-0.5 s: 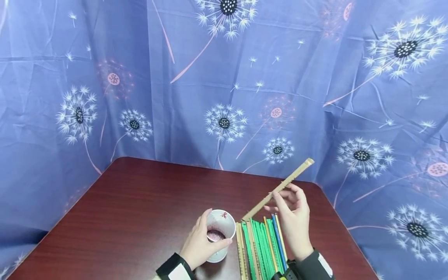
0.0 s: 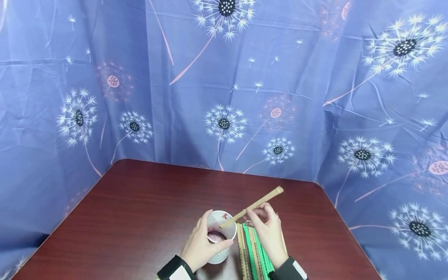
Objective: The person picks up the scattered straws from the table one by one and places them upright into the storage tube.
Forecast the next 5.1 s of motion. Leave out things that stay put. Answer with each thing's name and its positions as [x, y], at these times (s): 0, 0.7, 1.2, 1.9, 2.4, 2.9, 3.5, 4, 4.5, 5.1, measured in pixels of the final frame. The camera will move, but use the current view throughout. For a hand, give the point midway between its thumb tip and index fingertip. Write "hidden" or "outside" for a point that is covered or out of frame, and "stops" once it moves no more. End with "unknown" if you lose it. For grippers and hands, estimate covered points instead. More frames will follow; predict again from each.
tan paper-wrapped straw: [250, 208] [238, 227] [237, 227] [237, 227] [237, 222] [238, 220] [237, 216] [236, 211] [232, 208] [230, 206]
yellow straw in clear wrapper: [283, 242] [283, 242] [283, 242] [283, 241] [284, 203] [264, 205] [244, 215] [243, 208] [238, 206] [236, 204]
blue straw in clear wrapper: [281, 244] [281, 244] [281, 244] [281, 244] [281, 244] [281, 244] [281, 244] [284, 245] [286, 245] [284, 231]
left hand: [224, 224] [224, 224] [224, 223] [223, 223] [220, 222] [226, 223] [232, 228] [232, 225] [230, 222] [235, 223]
right hand: [252, 208] [261, 224] unknown

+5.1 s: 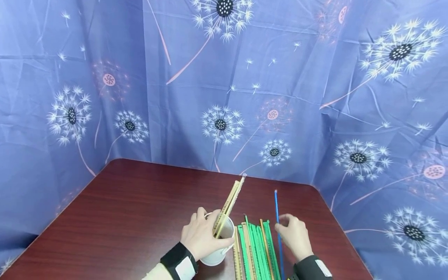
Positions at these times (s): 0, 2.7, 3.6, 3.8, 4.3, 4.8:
blue straw in clear wrapper: [279, 233] [231, 211] stops
green paper-wrapped straw: [273, 249] [274, 246] [275, 204] [260, 209] [242, 221] [239, 222]
right hand: [280, 222] [273, 239] [286, 194] [272, 201] [244, 218] [259, 210]

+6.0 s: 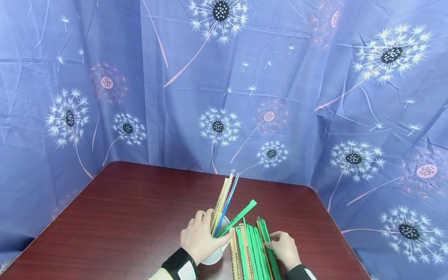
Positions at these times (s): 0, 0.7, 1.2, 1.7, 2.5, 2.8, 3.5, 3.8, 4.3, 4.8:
green paper-wrapped straw: [270, 247] [267, 206] [246, 214] [235, 220] [231, 215] stops
green paper-wrapped straw: hidden hidden hidden hidden [262, 250] [264, 251] [265, 231] [268, 209] [248, 212] [235, 216]
right hand: [269, 240] [281, 196] [259, 207] [239, 220] [269, 244] [266, 246] [272, 218] [277, 202] [254, 209] [235, 221]

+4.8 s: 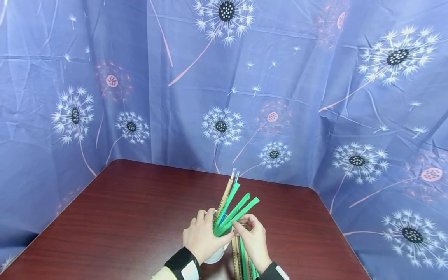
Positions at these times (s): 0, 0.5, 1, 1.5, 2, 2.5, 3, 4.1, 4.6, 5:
orange straw: [267, 252] [267, 252] [267, 254] [269, 252] [270, 225] [272, 205] [252, 211] [240, 213] stops
pair of green paper-wrapped straws: hidden hidden hidden hidden [261, 252] [261, 252] [261, 252] [264, 253] [267, 251] [269, 234]
right hand: [237, 221] [258, 221] [268, 247] [269, 244] [277, 204] [289, 191] [264, 201] [268, 243] [269, 242] [281, 212]

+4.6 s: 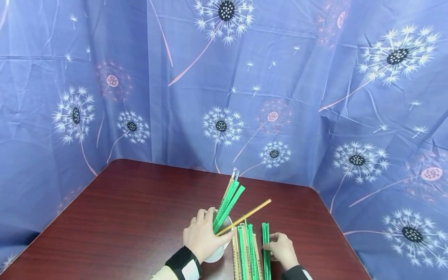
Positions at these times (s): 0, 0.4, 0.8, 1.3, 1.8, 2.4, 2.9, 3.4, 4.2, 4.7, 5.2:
pair of green paper-wrapped straws: [267, 250] [269, 233] [272, 209] [265, 204] [246, 213] [236, 215] [234, 210] stops
tan paper-wrapped straw: [258, 256] [258, 256] [258, 256] [258, 256] [258, 256] [258, 256] [258, 256] [254, 254] [267, 210] [247, 212] [236, 216]
right hand: [269, 241] [281, 211] [287, 196] [282, 196] [256, 208] [246, 209] [263, 228] [258, 241] [286, 193] [260, 202] [245, 210]

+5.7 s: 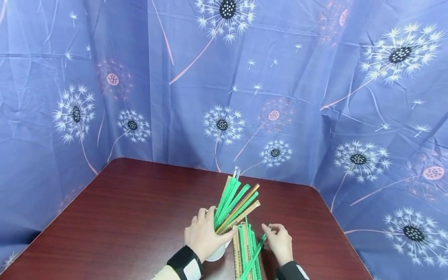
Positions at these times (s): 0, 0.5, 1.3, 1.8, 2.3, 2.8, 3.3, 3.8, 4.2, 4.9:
orange straw: [239, 207] [239, 207] [239, 207] [239, 207] [239, 207] [239, 208] [235, 206] [233, 204] [233, 202] [229, 200]
tan paper-wrapped straw: [239, 218] [239, 218] [239, 218] [239, 218] [239, 218] [235, 216] [235, 213] [233, 211] [233, 210] [230, 208]
green paper-wrapped straw: [256, 252] [261, 251] [270, 207] [245, 213] [241, 212] [242, 214] [240, 210] [238, 208] stops
green paper-wrapped straw: hidden hidden [257, 256] [257, 256] [257, 256] [257, 256] [259, 258] [263, 223] [262, 195] [237, 207]
right hand: [268, 225] [266, 236] [285, 197] [250, 208] [245, 209] [259, 238] [258, 248] [272, 205] [275, 185] [244, 202]

